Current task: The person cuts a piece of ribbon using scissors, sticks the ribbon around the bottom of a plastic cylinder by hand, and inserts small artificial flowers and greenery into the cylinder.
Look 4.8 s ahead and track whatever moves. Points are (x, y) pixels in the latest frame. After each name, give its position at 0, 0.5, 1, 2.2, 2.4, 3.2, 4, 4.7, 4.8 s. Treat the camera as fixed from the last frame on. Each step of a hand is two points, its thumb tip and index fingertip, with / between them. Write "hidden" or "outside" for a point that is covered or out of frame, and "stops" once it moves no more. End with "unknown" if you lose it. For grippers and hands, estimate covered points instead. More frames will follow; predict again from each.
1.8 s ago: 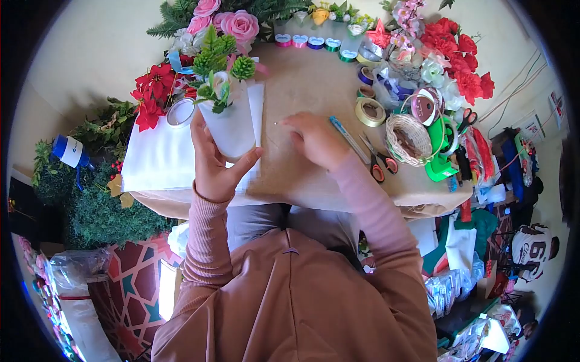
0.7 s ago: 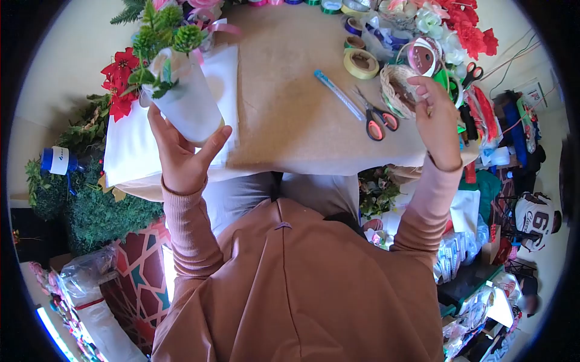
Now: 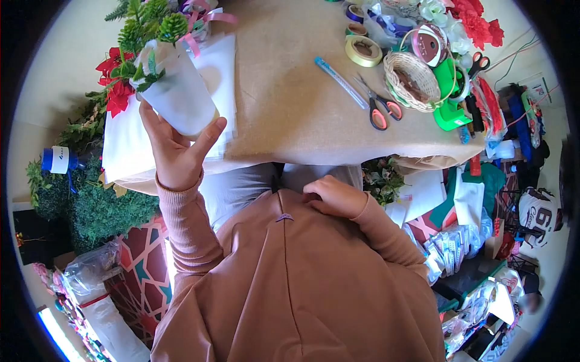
frosted plastic cylinder with artificial flower and greenery: (178, 87) (206, 85) (253, 93) (293, 99) (300, 99) (346, 145) (288, 98) (289, 74) (288, 72)
left hand: (223, 122)/(162, 77) (247, 125)/(187, 77) (286, 131)/(235, 74) (310, 159)/(270, 81) (314, 160)/(272, 82) (332, 190)/(299, 96) (307, 147)/(245, 76) (294, 117)/(219, 75) (286, 113)/(220, 76)
right hand: (310, 202)/(308, 199) (431, 88)/(429, 88) (413, 78)/(417, 69) (297, 51)/outside (314, 33)/outside (326, 87)/(306, 71) (431, 64)/(430, 66) (268, 121)/(266, 104) (267, 117)/(264, 104)

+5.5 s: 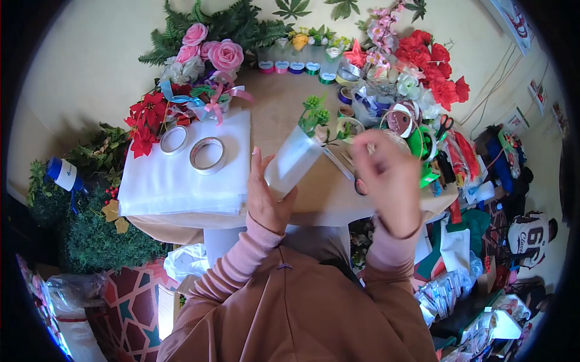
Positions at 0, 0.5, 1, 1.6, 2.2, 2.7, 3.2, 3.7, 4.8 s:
frosted plastic cylinder with artificial flower and greenery: (295, 159) (311, 163) (302, 173) (311, 174) (290, 160) (307, 166) (303, 159) (309, 145) (318, 145)
left hand: (293, 185)/(258, 150) (298, 191)/(293, 155) (300, 198)/(304, 165) (304, 198)/(303, 161) (310, 189)/(268, 147) (322, 207)/(300, 157) (271, 178)/(308, 153) (267, 165)/(298, 155) (311, 190)/(283, 165)
right hand: (359, 152)/(361, 148) (407, 145)/(409, 140) (318, 169)/(303, 162) (323, 161)/(316, 157) (407, 141)/(407, 138) (339, 145)/(344, 98) (318, 112)/(311, 82) (334, 95)/(330, 76) (333, 105)/(351, 62)

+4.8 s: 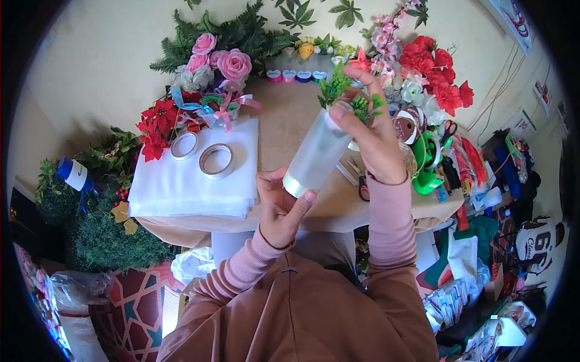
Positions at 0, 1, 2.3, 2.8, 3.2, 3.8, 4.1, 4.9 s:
frosted plastic cylinder with artificial flower and greenery: (319, 151) (323, 148) (310, 145) (310, 149) (308, 152) (295, 146) (291, 146) (303, 147)
left hand: (313, 194)/(287, 170) (303, 202)/(288, 175) (301, 196)/(271, 168) (301, 196)/(271, 170) (296, 197)/(279, 170) (269, 184)/(288, 161) (263, 180)/(295, 164) (301, 195)/(276, 168)
right hand: (331, 113)/(349, 71) (340, 101)/(344, 77) (333, 101)/(343, 77) (345, 91)/(347, 72) (346, 96)/(341, 72) (371, 107)/(339, 79) (360, 106)/(332, 80) (336, 120)/(334, 72)

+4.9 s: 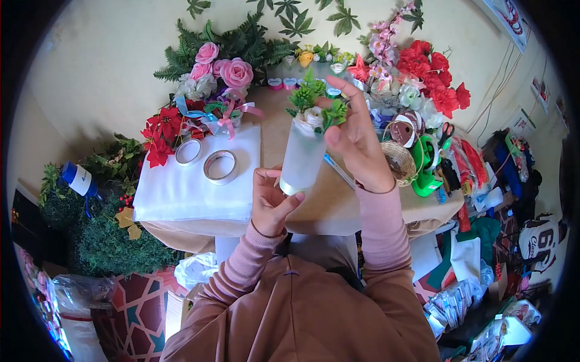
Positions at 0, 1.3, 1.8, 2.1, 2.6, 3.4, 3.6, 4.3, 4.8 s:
frosted plastic cylinder with artificial flower and greenery: (304, 152) (312, 164) (310, 162) (304, 159) stops
left hand: (302, 197)/(278, 172) (302, 204)/(290, 175) (304, 201)/(291, 169) (310, 192)/(284, 149) (309, 185)/(283, 149) stops
right hand: (333, 125)/(331, 80) (317, 126)/(309, 86) (310, 129)/(300, 91) (298, 135)/(294, 112) (300, 142)/(298, 119) (335, 126)/(327, 105) (344, 138)/(338, 117) (356, 176)/(358, 151) (409, 197)/(409, 184)

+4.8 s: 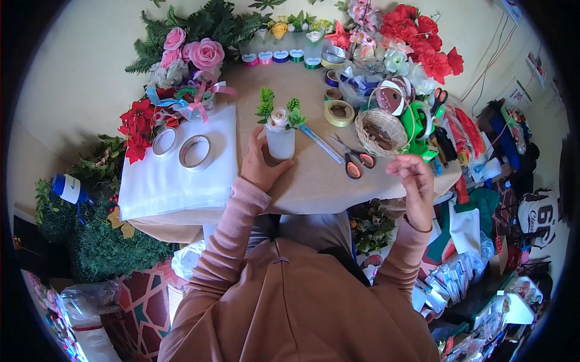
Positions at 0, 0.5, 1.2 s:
right hand: (400, 171)/(399, 157) (361, 173)/(358, 167) (352, 176)/(351, 173)

